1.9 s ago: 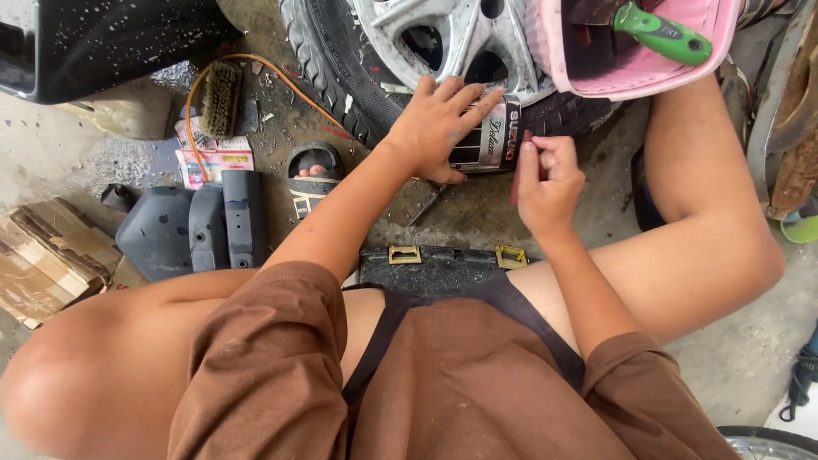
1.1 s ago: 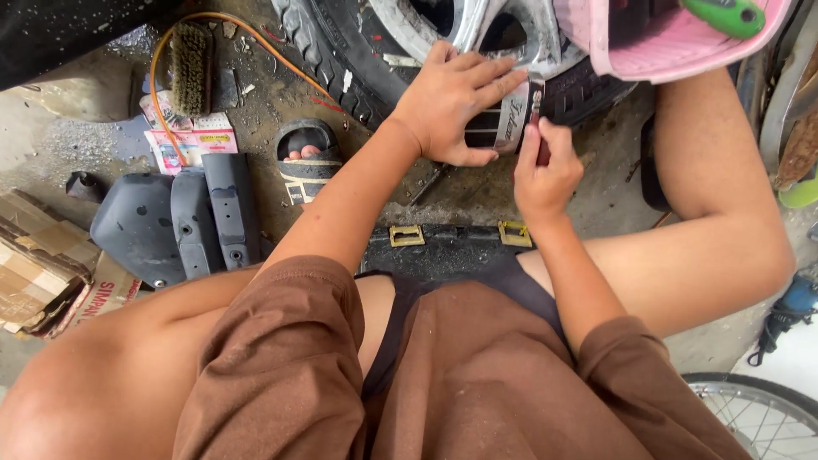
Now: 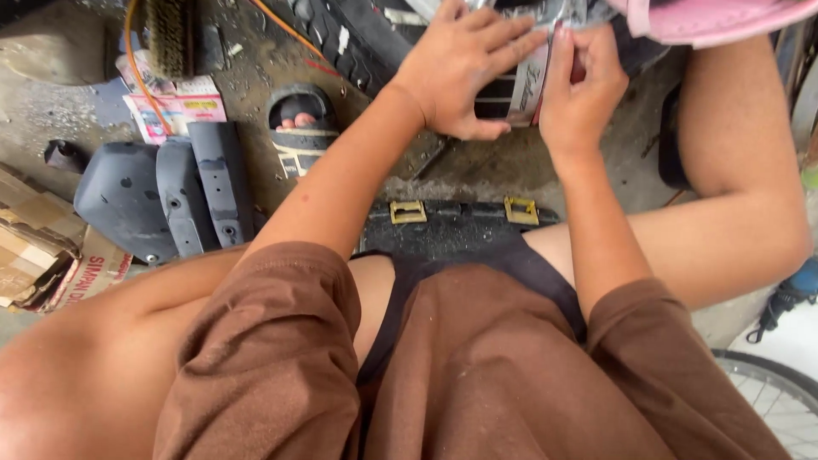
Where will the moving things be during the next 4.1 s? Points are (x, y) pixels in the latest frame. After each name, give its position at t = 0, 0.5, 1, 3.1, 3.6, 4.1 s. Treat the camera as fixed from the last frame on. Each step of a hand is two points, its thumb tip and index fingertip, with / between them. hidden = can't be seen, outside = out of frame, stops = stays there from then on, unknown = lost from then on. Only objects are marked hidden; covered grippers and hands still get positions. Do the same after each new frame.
folded reddish-brown sandpaper: (575, 69) (566, 108) (579, 52) (577, 75) (561, 104) (578, 76)
right hand: (565, 42)/(563, 63) (560, 67)/(559, 83) (564, 20)/(565, 51) (570, 44)/(570, 72) (560, 64)/(561, 84) (570, 43)/(569, 65)

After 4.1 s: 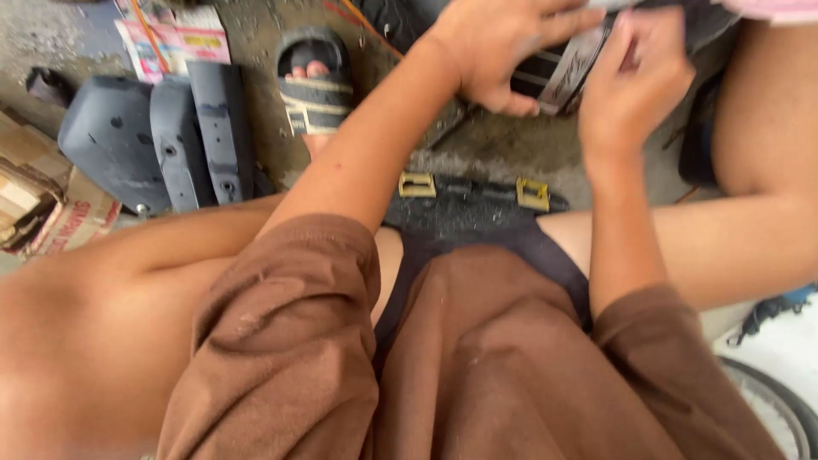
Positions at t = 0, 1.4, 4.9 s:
folded reddish-brown sandpaper: (630, 57) (619, 66) (611, 79)
right hand: (628, 18)/(621, 44) (640, 40)/(640, 29) (615, 54)/(617, 48)

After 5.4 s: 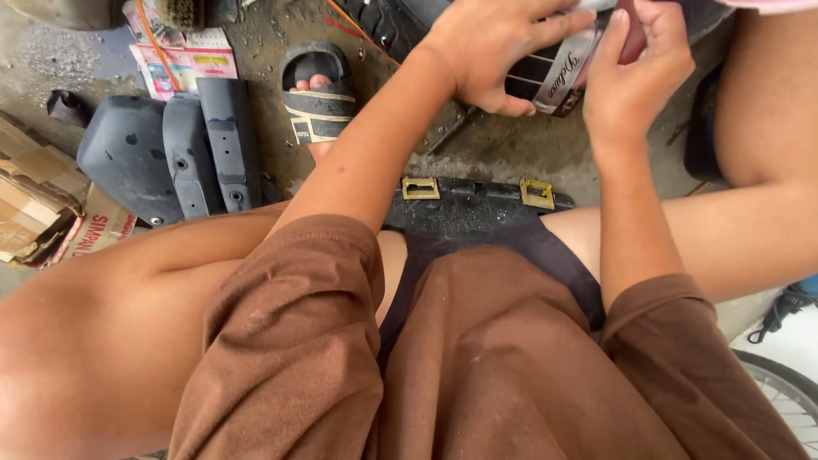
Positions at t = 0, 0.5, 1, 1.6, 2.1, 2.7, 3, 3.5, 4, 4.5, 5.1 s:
black and chrome Suzuki Deluxe cover: (557, 70) (558, 77) (556, 76) (556, 78) (548, 74) (537, 69) (518, 65) (528, 59) (531, 56) (531, 67) (528, 68)
folded reddish-brown sandpaper: (629, 36) (633, 56) (626, 61) (610, 86) (613, 83) (604, 74) (591, 80) (593, 67) (596, 59) (600, 38) (597, 37)
right hand: (623, 21)/(619, 20) (648, 35)/(658, 23) (626, 55)/(629, 41) (615, 72)/(618, 66) (620, 66)/(620, 62) (603, 60)/(605, 53) (598, 67)/(598, 57) (594, 54)/(596, 45) (593, 42)/(594, 40) (595, 23)/(592, 22) (594, 19)/(593, 42)

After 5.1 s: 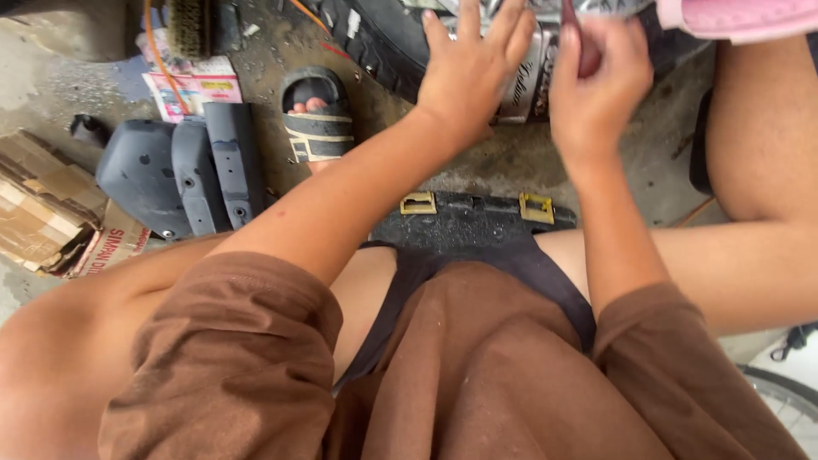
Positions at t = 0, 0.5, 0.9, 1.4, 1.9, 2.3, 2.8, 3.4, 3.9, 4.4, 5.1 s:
black and chrome Suzuki Deluxe cover: (521, 79) (529, 74) stops
folded reddish-brown sandpaper: (583, 51) (585, 69) (578, 86) (594, 41) (581, 72) (589, 48) (590, 58) (575, 80) (569, 89) (598, 33) (590, 56)
left hand: (494, 87)/(532, 4) (489, 111)/(536, 0) (497, 78)/(536, 3) (491, 120)/outside (510, 62)/(539, 5) (494, 119)/outside (495, 108)/outside (497, 104)/(540, 2) (505, 63)/outside (500, 96)/outside (493, 120)/outside
right hand: (579, 33)/(579, 56) (581, 42)/(578, 48) (573, 59)/(574, 53) (583, 23)/(583, 36) (575, 55)/(576, 48) (580, 31)/(586, 46) (583, 33)/(576, 42) (582, 62)/(587, 63) (573, 59)/(571, 67) (588, 21)/(587, 29) (581, 45)/(582, 47)

